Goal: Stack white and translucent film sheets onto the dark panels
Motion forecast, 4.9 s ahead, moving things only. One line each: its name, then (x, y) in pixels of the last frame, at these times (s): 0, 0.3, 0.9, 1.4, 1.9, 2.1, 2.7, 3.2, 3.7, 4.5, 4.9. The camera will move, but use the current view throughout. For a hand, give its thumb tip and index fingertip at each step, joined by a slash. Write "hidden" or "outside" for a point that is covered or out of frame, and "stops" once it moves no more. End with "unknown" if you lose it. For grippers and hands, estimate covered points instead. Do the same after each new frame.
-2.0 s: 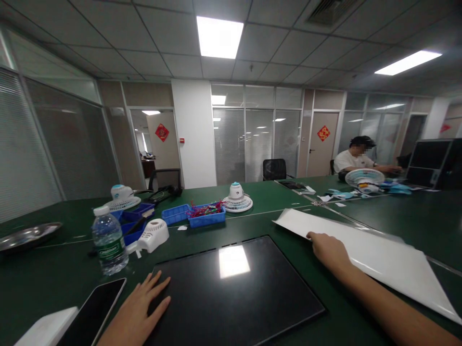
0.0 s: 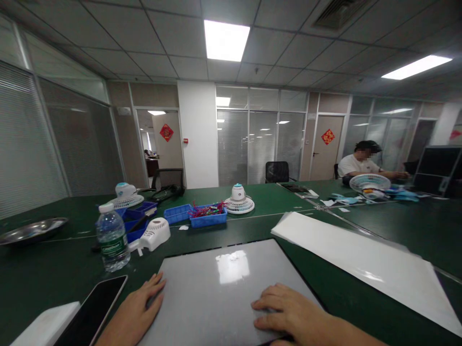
glossy translucent film sheet: (357, 259) (357, 259) (357, 262) (354, 262) (253, 285) (231, 293) stops
matte translucent film sheet: hidden hidden hidden hidden (355, 260) (355, 260) (355, 260) (355, 260) (356, 260) (277, 277) (247, 287)
left hand: (163, 295)/(167, 279) (164, 292)/(167, 277) (165, 297)/(169, 278) (164, 298)/(168, 278) (162, 297)/(167, 278) (165, 297)/(168, 277) (162, 294)/(161, 271) (157, 300)/(163, 274) stops
right hand: outside/(256, 330) (275, 345)/(257, 320) (311, 253)/(313, 247) (309, 247)/(314, 252) outside/(248, 325) (263, 343)/(246, 311) (265, 331)/(255, 299) outside/(253, 310) (304, 254)/(306, 242) (267, 307)/(268, 306) (271, 291)/(267, 282)

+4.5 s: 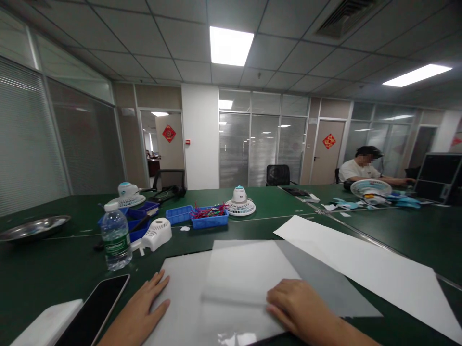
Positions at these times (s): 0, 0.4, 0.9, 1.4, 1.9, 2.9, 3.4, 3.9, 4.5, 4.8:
matte translucent film sheet: (282, 279) (251, 288) (234, 294) stops
opaque white sheet: (361, 262) (361, 262) (361, 262) (361, 262) (361, 262) (361, 262) (361, 262) (365, 265) (265, 289) (259, 288)
right hand: (271, 307)/(272, 308) (275, 292)/(271, 283) (273, 340)/(257, 311) outside/(253, 308) outside/(253, 307) outside/(256, 311) (300, 259)/(297, 243) (312, 251)/(316, 253) outside/(258, 332) (274, 302)/(270, 298)

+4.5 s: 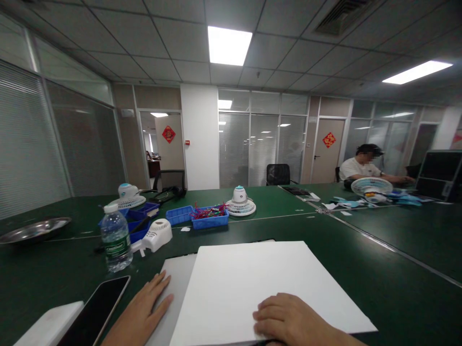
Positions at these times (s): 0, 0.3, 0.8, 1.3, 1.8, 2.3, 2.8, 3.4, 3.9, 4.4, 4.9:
dark flat panel: (237, 294) (237, 294) (237, 294) (237, 294) (237, 294) (236, 297) (231, 304) (240, 301) (244, 290) (321, 255) (317, 249)
opaque white sheet: (263, 290) (257, 291) (239, 291) (238, 292) (236, 293) (233, 295) (230, 280) (237, 280) (247, 262) (282, 237) (303, 221)
left hand: (169, 296)/(170, 277) (171, 295)/(173, 276) (168, 299)/(170, 276) (162, 301)/(169, 277) (171, 301)/(172, 278) (164, 294)/(169, 277) (162, 301)/(170, 277) (164, 301)/(175, 279) (161, 301)/(165, 263) (165, 297)/(164, 268) (163, 297)/(166, 274)
right hand: outside/(258, 333) (274, 302)/(270, 298) outside/(255, 310) outside/(248, 315) outside/(251, 310) outside/(250, 336) (287, 324)/(275, 320) (291, 301)/(280, 294) (299, 274)/(285, 268) (337, 242)/(336, 241) (337, 244)/(325, 234)

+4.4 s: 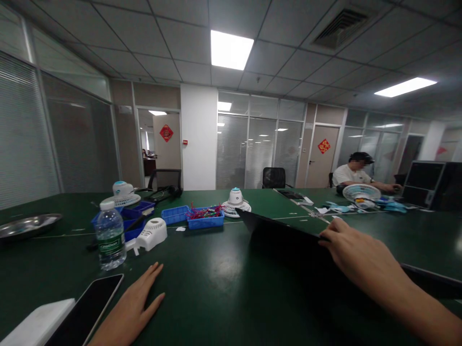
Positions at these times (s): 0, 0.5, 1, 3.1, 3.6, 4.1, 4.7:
dark flat panel: (310, 255) (308, 250) (303, 248) (330, 233) (266, 302) (224, 299) (221, 297)
glossy translucent film sheet: hidden hidden hidden hidden (312, 260) (312, 260) (329, 277)
opaque white sheet: (269, 240) (296, 223) (297, 227) hidden (339, 247) stops
left hand: (160, 294)/(160, 266) (159, 294)/(162, 272) (159, 294)/(163, 272) (161, 292)/(164, 271) (160, 286)/(163, 269) (151, 275)/(157, 270) (174, 302)/(171, 273)
right hand: (325, 243)/(324, 242) (325, 245)/(315, 235) (322, 247)/(308, 238) (330, 209)/(330, 205) (327, 304)/(303, 284) outside (273, 262)/(278, 249)

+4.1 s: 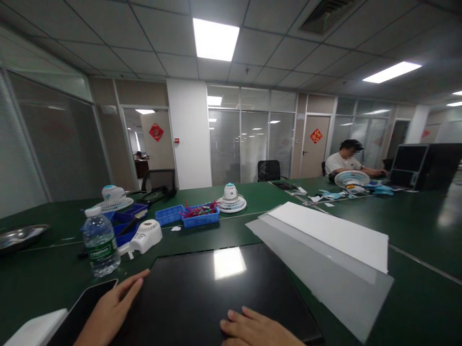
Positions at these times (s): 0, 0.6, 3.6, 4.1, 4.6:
glossy translucent film sheet: (328, 274) (318, 264) (207, 291) stops
opaque white sheet: (332, 234) (332, 234) (332, 234) (323, 238) (217, 284)
left hand: (140, 278)/(148, 272) (167, 302)/(163, 274) (144, 300)/(142, 282) (143, 291)/(146, 280) (144, 284)/(148, 277)
right hand: outside/(220, 344) (265, 254)/(270, 240) (300, 241)/(301, 247) (296, 239)/(294, 236) (239, 326)/(223, 319)

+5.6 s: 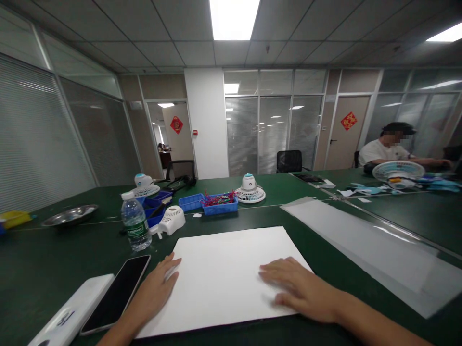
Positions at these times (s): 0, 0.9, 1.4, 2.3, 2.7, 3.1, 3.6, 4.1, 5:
glossy translucent film sheet: (365, 248) (365, 248) (365, 248) (365, 248) (365, 248) (365, 248) (370, 235) (291, 246) (217, 277)
matte translucent film sheet: (357, 242) (328, 247) (253, 272) (237, 276) (234, 277) (234, 275) (233, 272) (233, 272) hidden
right hand: (279, 301)/(261, 273) (299, 252)/(288, 243) (273, 307)/(256, 285) (296, 253)/(295, 255) (292, 256)/(290, 257) (294, 252)/(291, 251) (332, 241)/(338, 237) (292, 263)/(277, 253) (278, 317)/(254, 301)

